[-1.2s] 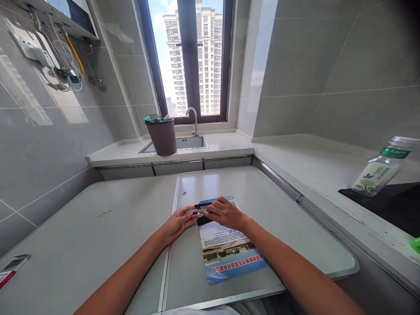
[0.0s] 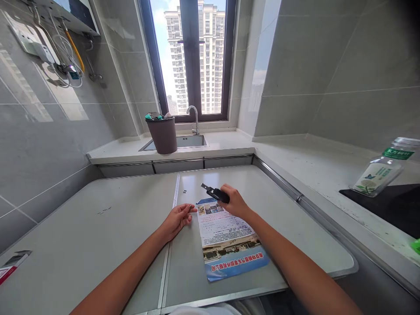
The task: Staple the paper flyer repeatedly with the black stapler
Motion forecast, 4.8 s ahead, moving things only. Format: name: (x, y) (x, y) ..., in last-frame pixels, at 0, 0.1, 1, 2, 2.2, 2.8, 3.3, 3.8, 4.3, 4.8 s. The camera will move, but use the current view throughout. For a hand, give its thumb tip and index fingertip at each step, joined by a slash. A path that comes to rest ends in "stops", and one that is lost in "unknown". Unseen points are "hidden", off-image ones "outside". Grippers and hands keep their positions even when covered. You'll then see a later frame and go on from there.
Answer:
black stapler: (218, 194) (219, 200) (211, 220) (219, 217) (219, 217) (219, 217) (219, 217) (219, 217) (202, 213) (204, 214)
blue and white paper flyer: (228, 237) (228, 237) (228, 237) (228, 237) (228, 237) (228, 237) (213, 237) (206, 235) stops
left hand: (191, 206)/(194, 207) (190, 204)/(194, 207) (201, 225)/(202, 214) (193, 211)/(196, 210) (192, 205)/(192, 206) (185, 195)/(190, 191) (180, 203)/(184, 202) (184, 204)/(185, 206) (185, 207)/(187, 204) (187, 209)/(189, 207)
right hand: (220, 201)/(220, 198) (219, 207)/(221, 203) (203, 224)/(198, 219) (246, 189)/(243, 189) (246, 189)/(241, 188) (237, 196)/(231, 196) (215, 213)/(205, 212) (210, 208)/(201, 206) (203, 220)/(198, 207) (206, 220)/(200, 208)

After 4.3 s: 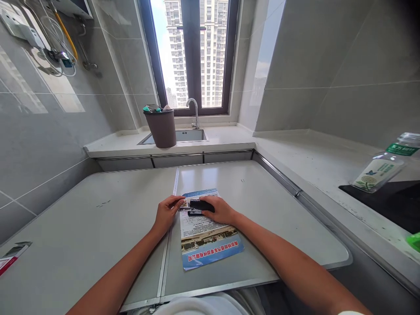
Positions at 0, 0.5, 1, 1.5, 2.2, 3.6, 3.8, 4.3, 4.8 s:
black stapler: (201, 207) (202, 208) (202, 208) (205, 206) (204, 217) (232, 204) (232, 211) (228, 205) (226, 201)
left hand: (184, 201)/(186, 199) (186, 203)/(188, 201) (190, 209)/(192, 210) (190, 210)/(194, 206) (195, 220)/(192, 213) (197, 224)/(198, 211) stops
right hand: (202, 214)/(197, 202) (204, 214)/(199, 203) (204, 214)/(199, 202) (206, 211)/(201, 199) (206, 223)/(200, 210) (235, 211)/(229, 207) (236, 220)/(226, 213) (230, 213)/(221, 207) (221, 208)/(217, 205)

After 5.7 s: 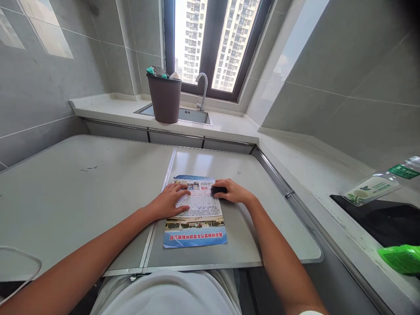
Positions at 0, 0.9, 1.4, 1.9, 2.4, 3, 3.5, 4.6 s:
black stapler: (220, 191) (219, 192) (217, 191) (214, 193) (228, 190) (218, 178) (207, 198) (204, 198)
blue and white paper flyer: (195, 210) (195, 210) (195, 210) (195, 210) (195, 210) (197, 212) (211, 213) (246, 211)
left hand: (189, 207)/(191, 195) (189, 208)/(191, 196) (189, 208)/(192, 196) (189, 208)/(191, 196) (188, 206)/(191, 195) (188, 201)/(193, 190) (178, 188)/(180, 188) (169, 182)/(169, 177)
right hand: (214, 196)/(212, 194) (214, 196)/(210, 193) (214, 196)/(212, 195) (215, 196)/(215, 196) (224, 198)/(222, 193) (216, 183)/(219, 182) (208, 208)/(205, 199) (248, 178)/(247, 182)

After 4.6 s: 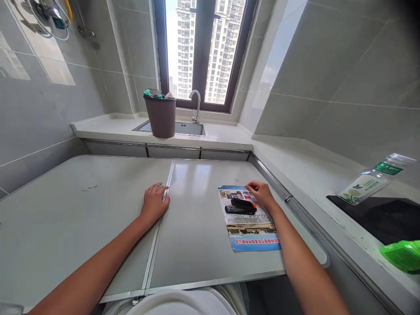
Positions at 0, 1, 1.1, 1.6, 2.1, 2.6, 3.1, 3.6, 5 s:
blue and white paper flyer: (248, 219) (231, 216) (220, 215) (185, 217) (204, 220) (207, 222) (209, 222) (194, 224) (194, 224)
left hand: (169, 195)/(169, 190) (166, 195)/(163, 188) (166, 195)/(163, 188) (160, 192)/(163, 188) (171, 196)/(173, 189) (181, 204)/(188, 197) (185, 184)/(189, 179) (178, 185)/(181, 181) (172, 192)/(173, 186)
right hand: (246, 185)/(246, 189) (222, 186)/(221, 177) (213, 185)/(213, 176) (183, 184)/(181, 175) (201, 188)/(198, 181) (204, 188)/(202, 180) (203, 199)/(196, 194) (190, 200)/(185, 195) (194, 199)/(188, 194)

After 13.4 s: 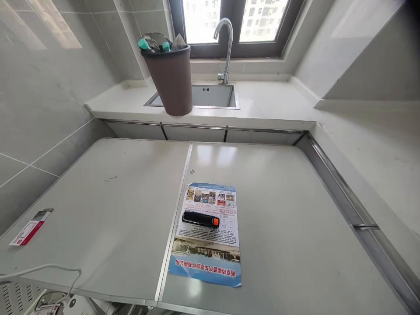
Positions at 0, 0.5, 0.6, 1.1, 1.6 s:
black stapler: (201, 220) (201, 220) (201, 220) (206, 215) (218, 210)

